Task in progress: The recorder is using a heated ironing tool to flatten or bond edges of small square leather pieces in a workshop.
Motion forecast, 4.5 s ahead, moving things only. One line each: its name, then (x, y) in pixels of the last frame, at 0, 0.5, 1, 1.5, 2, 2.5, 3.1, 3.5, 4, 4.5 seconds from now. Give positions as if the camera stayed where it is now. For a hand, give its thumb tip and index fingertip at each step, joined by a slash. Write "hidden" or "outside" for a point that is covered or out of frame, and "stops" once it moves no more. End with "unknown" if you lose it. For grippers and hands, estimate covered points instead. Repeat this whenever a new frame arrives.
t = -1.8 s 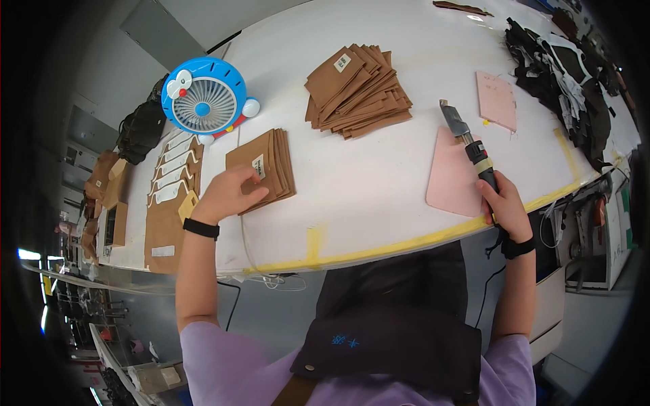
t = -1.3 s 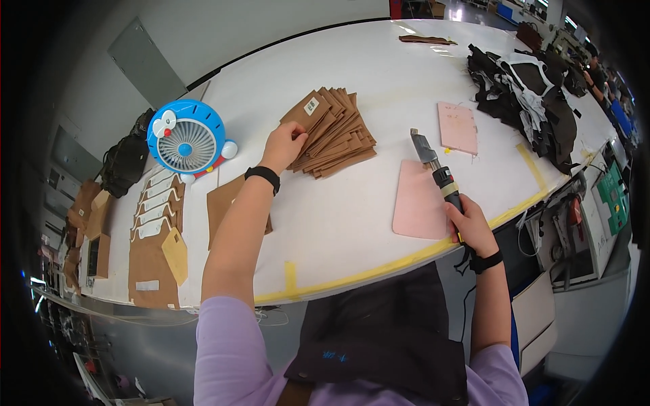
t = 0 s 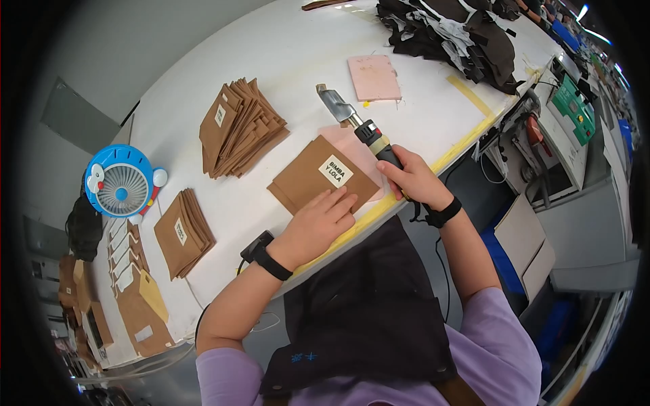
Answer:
handheld heated ironing tool: (369, 133) (398, 200) (385, 182) (379, 173) (408, 206) (367, 162) (388, 181) (382, 180) (405, 205) (355, 151)
left hand: (339, 222)/(345, 214) (349, 219)/(350, 200) (352, 218)/(354, 196) (353, 219)/(356, 196) (352, 218)/(354, 196) (353, 218)/(355, 199) (347, 212)/(349, 202) (347, 215)/(348, 203) (346, 213)/(348, 201) (350, 220)/(350, 203)
right hand: (377, 164)/(387, 171) (411, 232)/(426, 219) (400, 211)/(418, 201) (393, 200)/(413, 195) (421, 236)/(440, 227) (385, 194)/(404, 184) (403, 213)/(422, 202) (398, 209)/(418, 201) (419, 238)/(439, 227) (372, 179)/(396, 179)

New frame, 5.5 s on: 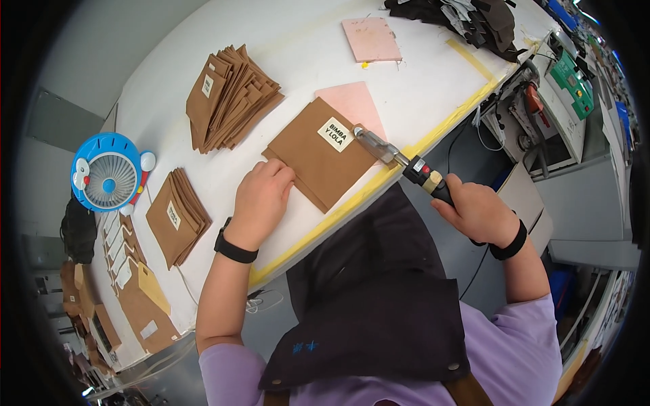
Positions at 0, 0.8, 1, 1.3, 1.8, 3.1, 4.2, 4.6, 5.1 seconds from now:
handheld heated ironing tool: (417, 170) (405, 160) (365, 125) (380, 141) (360, 116) (375, 99) (379, 86) (354, 103) (409, 150)
brown leather square with white label: (322, 152) (320, 150) (324, 149) (320, 148) (326, 149) (263, 218) (167, 222) stops
brown leather square with white label: hidden (262, 177) (266, 175) (260, 175) (265, 176) (263, 168) (280, 168) (302, 142) (314, 144)
left hand: (286, 185)/(289, 179) (332, 218)/(336, 189) (335, 217)/(339, 189) (333, 217)/(336, 189) (336, 218)/(340, 189) (246, 214)/(231, 186) (303, 202)/(299, 185) (311, 178)/(312, 165) (336, 170)/(324, 157)
right hand: (436, 204)/(453, 194) (425, 192)/(443, 182) (387, 156)/(405, 148) (402, 173)/(420, 163) (382, 149)/(403, 143) (391, 122)/(400, 128) (387, 116)/(394, 121) (367, 135)/(371, 128) (420, 185)/(431, 181)

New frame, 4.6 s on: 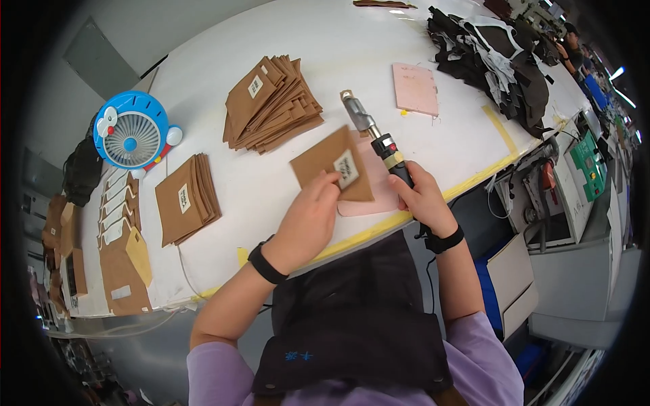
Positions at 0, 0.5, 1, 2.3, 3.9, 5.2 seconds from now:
handheld heated ironing tool: (385, 146) (423, 202) (397, 184) (393, 173) (410, 188) (387, 168)
brown leather square with white label: (330, 168) (339, 173) (344, 178) (343, 184) stops
left hand: (329, 203)/(333, 193) (352, 203)/(345, 188) (365, 240)/(362, 209) (366, 259)/(362, 225) stops
right hand: (390, 179)/(393, 173) (425, 237)/(435, 235) (410, 220)/(426, 213) (404, 198)/(423, 195) (423, 222)/(440, 211) (401, 196)/(420, 193)

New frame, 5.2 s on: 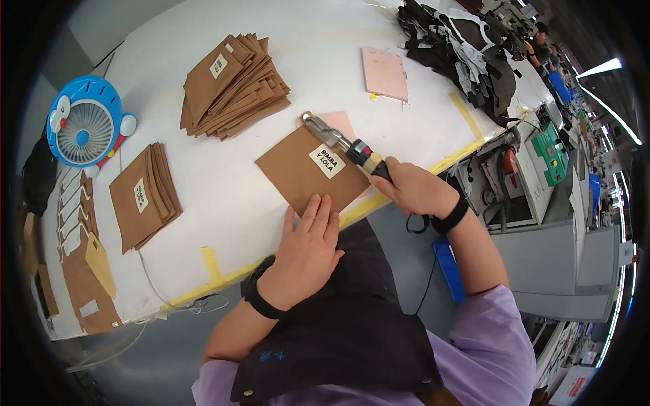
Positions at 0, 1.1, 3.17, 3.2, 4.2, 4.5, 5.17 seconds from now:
handheld heated ironing tool: (359, 152) (367, 125) (385, 122) (385, 122) (384, 122) (381, 122) (385, 134)
brown leather square with white label: (312, 171) (317, 169) (133, 204) (133, 204) (136, 192) stops
brown leather square with white label: (212, 75) (212, 75) (212, 75) (212, 75) (212, 75) (212, 71) (305, 151)
left hand: (339, 251)/(333, 215) (349, 204)/(345, 158) (142, 192)/(151, 180) (143, 196)/(152, 186) (189, 131)/(191, 120) (217, 99)/(211, 94) (319, 188)/(326, 179)
right hand: (375, 181)/(393, 178) (373, 152)/(379, 164) (390, 145)/(391, 157) (390, 145)/(392, 157) (388, 147)/(389, 157) (385, 149)/(385, 157) (390, 165)/(392, 174)

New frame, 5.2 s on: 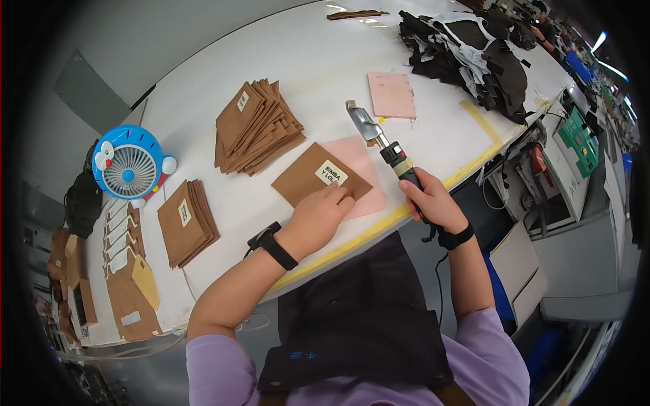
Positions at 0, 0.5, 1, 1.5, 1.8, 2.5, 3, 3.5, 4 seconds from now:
handheld heated ironing tool: (393, 154) (382, 188) (373, 177) (361, 163) (379, 184) (395, 202) (409, 219) (371, 171) (419, 231)
left hand: (338, 212)/(344, 203) (341, 218)/(347, 211) stops
right hand: (401, 183)/(406, 192) (394, 217)/(411, 210) (386, 205)/(404, 200) (373, 191)/(392, 186) (389, 208)/(411, 210) (405, 225)/(424, 227) (418, 248)/(437, 239) (385, 196)/(405, 198) (427, 259)/(445, 252)

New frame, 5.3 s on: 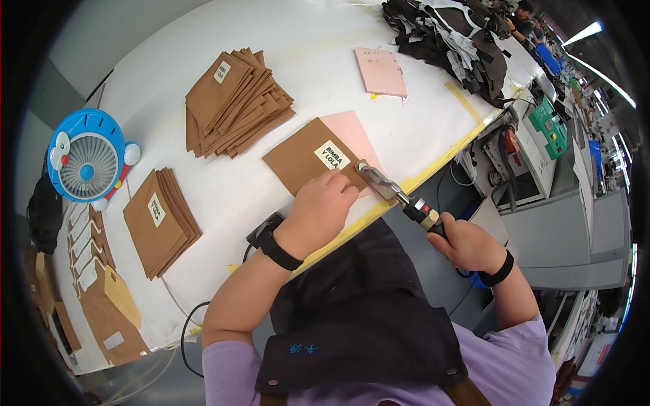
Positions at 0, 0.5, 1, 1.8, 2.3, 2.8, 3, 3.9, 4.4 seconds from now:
handheld heated ironing tool: (416, 209) (358, 133) (354, 129) (396, 187) (375, 165) (402, 201) (394, 186) (372, 130) (373, 131)
brown leather square with white label: (314, 162) (322, 159) (311, 164) (312, 168) (312, 167) (314, 169) (315, 171) (178, 238) (157, 216)
left hand: (343, 201)/(345, 198) (355, 203)/(351, 194) (355, 205)/(349, 161) (358, 239)/(356, 196) (355, 239)/(357, 195) (295, 192)/(292, 166) (286, 163)/(279, 139) (147, 225)/(150, 222) (139, 199)/(131, 189)
right hand: (428, 236)/(443, 229) (372, 158)/(391, 163) (363, 153)/(368, 168) (409, 214)/(425, 207) (392, 192)/(408, 186) (415, 228)/(431, 221) (410, 213)/(426, 207) (386, 147)/(390, 163) (386, 148)/(390, 163)

